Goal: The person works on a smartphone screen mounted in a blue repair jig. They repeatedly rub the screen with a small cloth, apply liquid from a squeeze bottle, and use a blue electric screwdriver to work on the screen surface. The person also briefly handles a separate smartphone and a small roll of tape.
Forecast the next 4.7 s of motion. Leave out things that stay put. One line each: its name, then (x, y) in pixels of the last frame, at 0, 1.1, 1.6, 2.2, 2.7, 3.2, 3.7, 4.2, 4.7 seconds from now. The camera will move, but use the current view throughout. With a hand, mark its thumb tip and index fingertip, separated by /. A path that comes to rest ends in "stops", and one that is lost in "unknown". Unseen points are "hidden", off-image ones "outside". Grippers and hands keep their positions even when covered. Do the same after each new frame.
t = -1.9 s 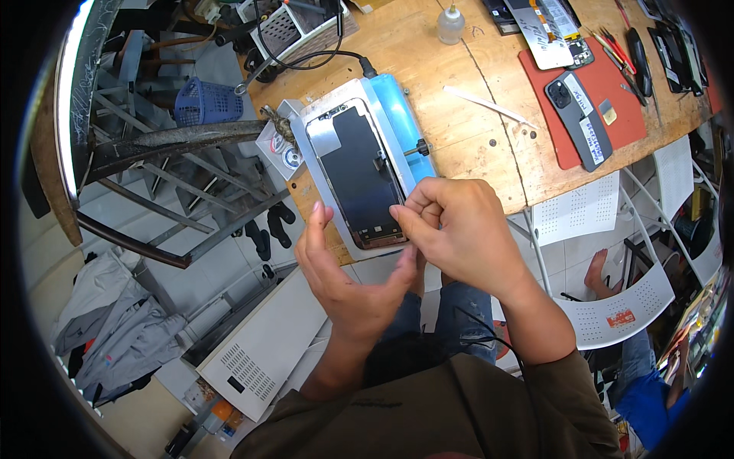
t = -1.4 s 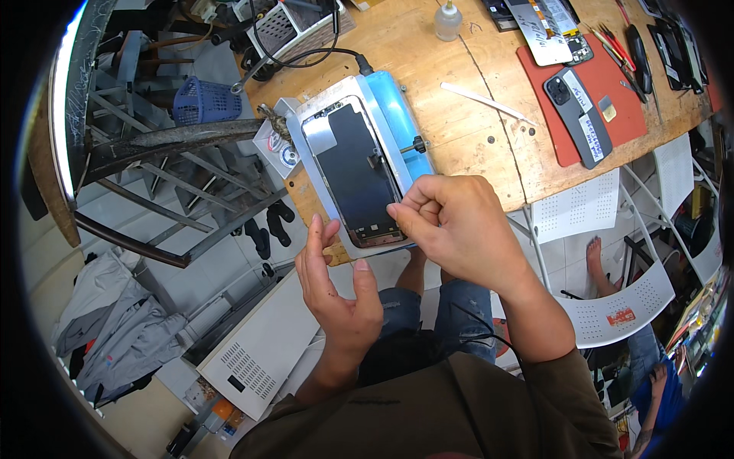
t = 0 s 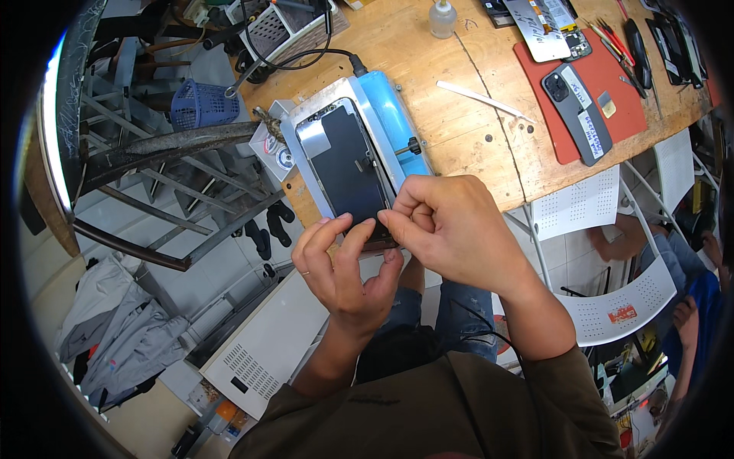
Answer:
black smartphone display panel: (346, 174) (344, 175) (342, 176) (328, 175) (308, 186) (303, 234) (179, 330) (164, 333) (210, 277)
left hand: (385, 247)/(370, 225) (375, 249)/(369, 229) (374, 251)/(370, 230) (376, 248)/(352, 234) (374, 254)/(340, 241) (397, 277)/(342, 229) (303, 254)/(326, 182) (234, 240)/(285, 191) (249, 220)/(300, 178)
right hand: (391, 219)/(412, 227) (389, 220)/(411, 228) (387, 224)/(410, 233) (374, 237)/(399, 239) (357, 247)/(379, 245) (406, 266)/(430, 274) (352, 325)/(353, 335) (347, 374)/(352, 373) (441, 214)/(454, 193)

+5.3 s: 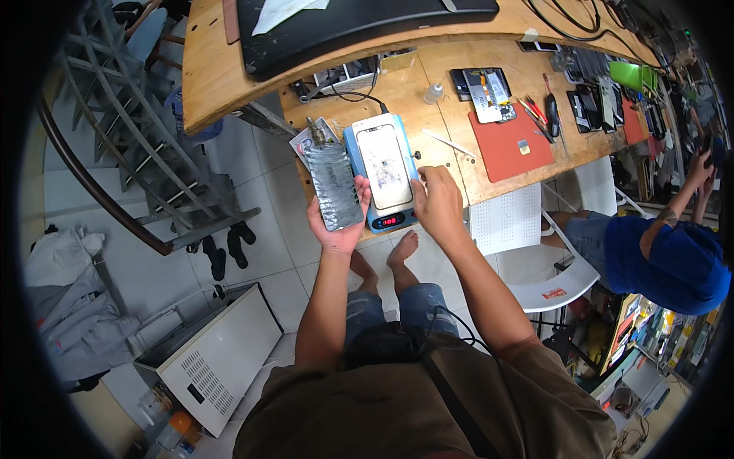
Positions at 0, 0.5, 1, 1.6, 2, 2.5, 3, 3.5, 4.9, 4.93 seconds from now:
black smartphone display panel: (334, 186) (337, 181) (378, 169) (396, 165) (395, 165) (392, 167) (392, 167) (384, 169) (389, 174) (388, 173)
clear phone front glass with black border: (384, 166) (403, 164) (478, 228) (478, 226) (482, 232) (483, 233) (444, 190) (408, 170) (466, 259) (465, 256)
left hand: (311, 195)/(348, 173) (310, 193)/(348, 174) (346, 173)/(367, 161) (352, 165)/(364, 161) (350, 166)/(359, 164) (325, 169)/(324, 159) (354, 143)/(355, 143) (360, 142)/(358, 149) (360, 143)/(356, 138) (362, 142)/(359, 138)
right hand: (411, 183)/(420, 171) (412, 202)/(422, 162) (490, 251)/(475, 232) (484, 251)/(477, 234) (482, 255)/(478, 239) (489, 261)/(485, 244) (444, 221)/(448, 183) (415, 203)/(421, 171) (465, 286)/(468, 270) (464, 285)/(467, 269)

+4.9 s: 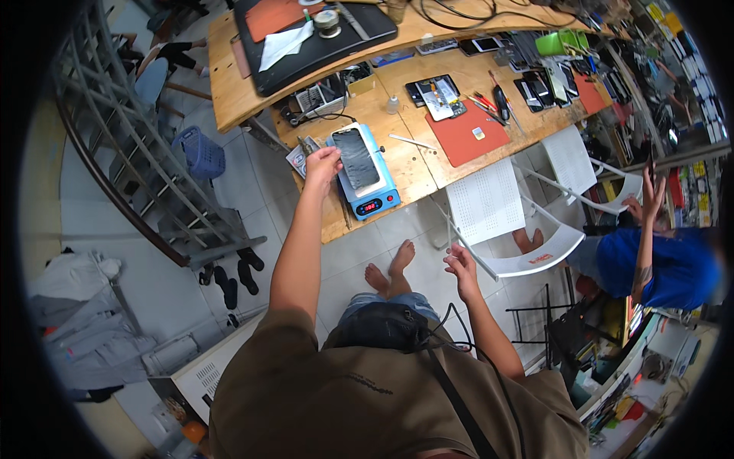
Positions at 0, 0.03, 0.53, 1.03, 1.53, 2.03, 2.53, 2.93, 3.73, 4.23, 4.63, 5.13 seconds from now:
clear phone front glass with black border: (444, 232) (442, 229) (445, 228) (434, 225) (438, 229) (438, 219) (397, 160) (393, 155) stops
left hand: (337, 150)/(335, 148) (339, 149)/(337, 146) (355, 139)/(352, 137) (338, 150)/(332, 148) (341, 151)/(338, 151) (347, 154)/(339, 152) (347, 157)/(340, 155) (331, 151)/(338, 145) (347, 163)/(347, 147) (327, 166)/(332, 159) stops
right hand: (448, 257)/(450, 245) (447, 256)/(449, 244) (450, 253)/(450, 240) (438, 252)/(440, 239) (440, 255)/(443, 243) (439, 247)/(444, 233) (402, 176)/(412, 162) (363, 177)/(381, 151) (415, 181)/(369, 179) (376, 202)/(378, 178) (353, 182)/(372, 151) (354, 185)/(375, 156)

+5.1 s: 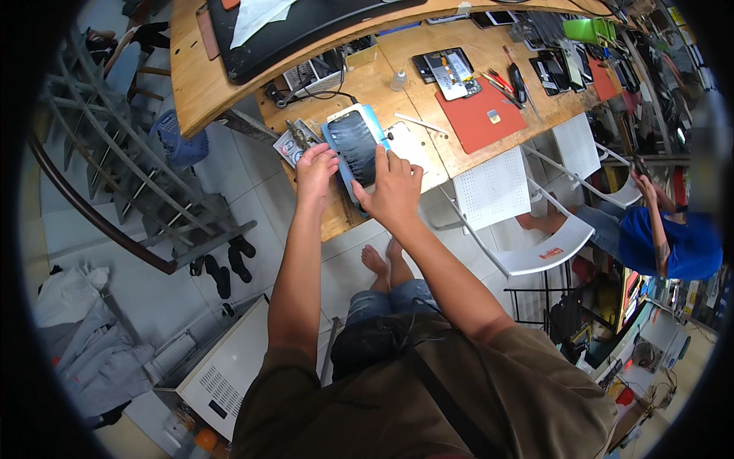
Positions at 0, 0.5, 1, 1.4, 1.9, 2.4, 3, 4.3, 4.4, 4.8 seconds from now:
clear phone front glass with black border: (407, 147) (400, 151) (468, 217) (454, 233) (528, 198) (501, 145) hidden hidden hidden hidden
blue electric screwdriver tool: hidden hidden hidden hidden hidden hidden (611, 49) (657, 158) (662, 197) (583, 318)
left hand: (326, 151)/(327, 145) (292, 275)/(294, 273) (368, 262)/(369, 261) (446, 250)/(442, 246) (517, 204)/(517, 206) (486, 146)/(489, 149) (479, 242)/(473, 240) (555, 306)/(532, 301) (556, 334)/(534, 325) (583, 378)/(552, 378)
right hand: (360, 182)/(384, 148) (406, 179)/(423, 159) (461, 243)/(456, 237) (494, 276)/(496, 259) (569, 264)/(568, 258) (568, 281)/(566, 279) (594, 101)/(592, 100) (665, 148)/(655, 140) (674, 188)/(661, 181) (579, 330)/(561, 320)

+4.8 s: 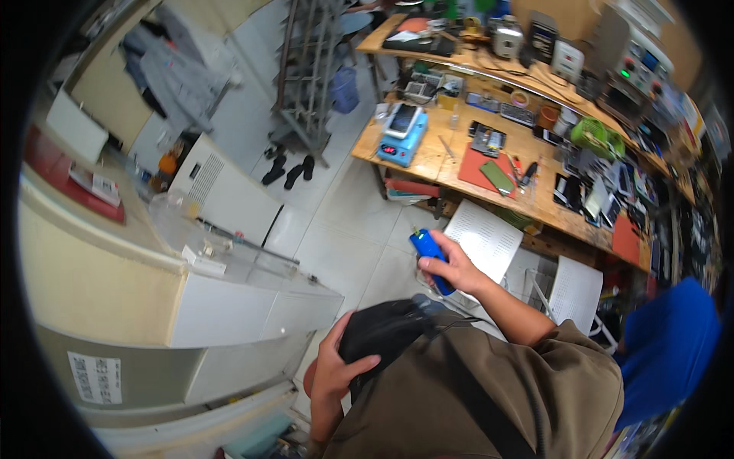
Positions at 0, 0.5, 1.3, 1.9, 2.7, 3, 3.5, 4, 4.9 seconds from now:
blue electric screwdriver tool: (432, 260) (378, 187) (362, 125) (373, 110) (374, 106) (374, 107) (371, 110) (366, 114) (377, 116)
left hand: (379, 357)/(359, 311) (328, 190)/(332, 186) (407, 104)/(415, 107) (413, 108)/(421, 115) (412, 108)/(420, 114) (413, 108)/(420, 114) (411, 109)/(420, 113) stops
right hand: (420, 261)/(415, 241) (374, 173)/(375, 171) (368, 126)/(379, 130) (376, 113)/(389, 121) (375, 108)/(387, 120) (374, 111)/(386, 121) (369, 114)/(382, 124) (364, 118)/(376, 129) (370, 118)/(391, 124)

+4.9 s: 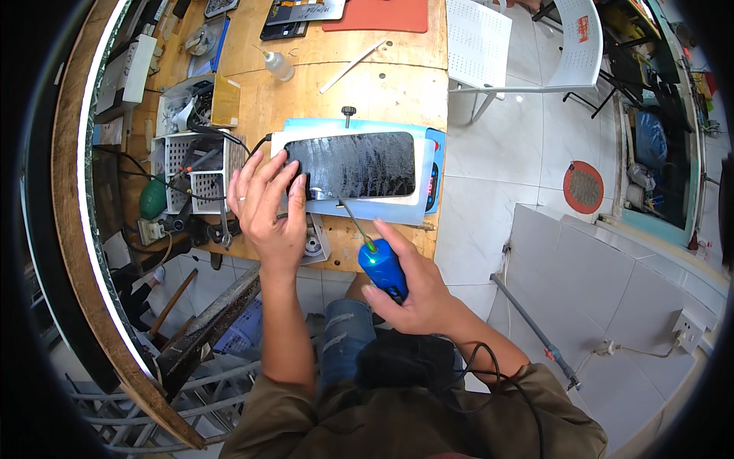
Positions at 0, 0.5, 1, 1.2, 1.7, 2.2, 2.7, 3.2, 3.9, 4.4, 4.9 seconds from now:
black smartphone display panel: (350, 165) (358, 167) (357, 167) (357, 168) (353, 168) (365, 171) (352, 167) stops
blue electric screwdriver tool: (384, 272) (378, 241) (378, 241) (377, 241) (378, 243) (390, 250) (382, 282) (372, 308) (387, 292) (397, 293) (410, 297)
left hand: (300, 181)/(297, 164) (307, 173)/(301, 165) (310, 169)/(298, 170) (309, 166)/(294, 175) (289, 162)/(271, 168) (316, 200)/(290, 191) (295, 223)/(296, 221) (300, 236)/(313, 243) (317, 188)/(308, 183) (314, 189)/(310, 184) (311, 188)/(307, 184)
right hand: (371, 287)/(375, 222) (368, 252)/(369, 192) (369, 253)/(369, 191) (370, 252)/(368, 193) (369, 251)/(369, 193) (374, 261)/(385, 202) (376, 297)/(368, 231) (362, 316)/(345, 260) (380, 283)/(370, 237) (394, 281)/(381, 236) (408, 287)/(393, 241)

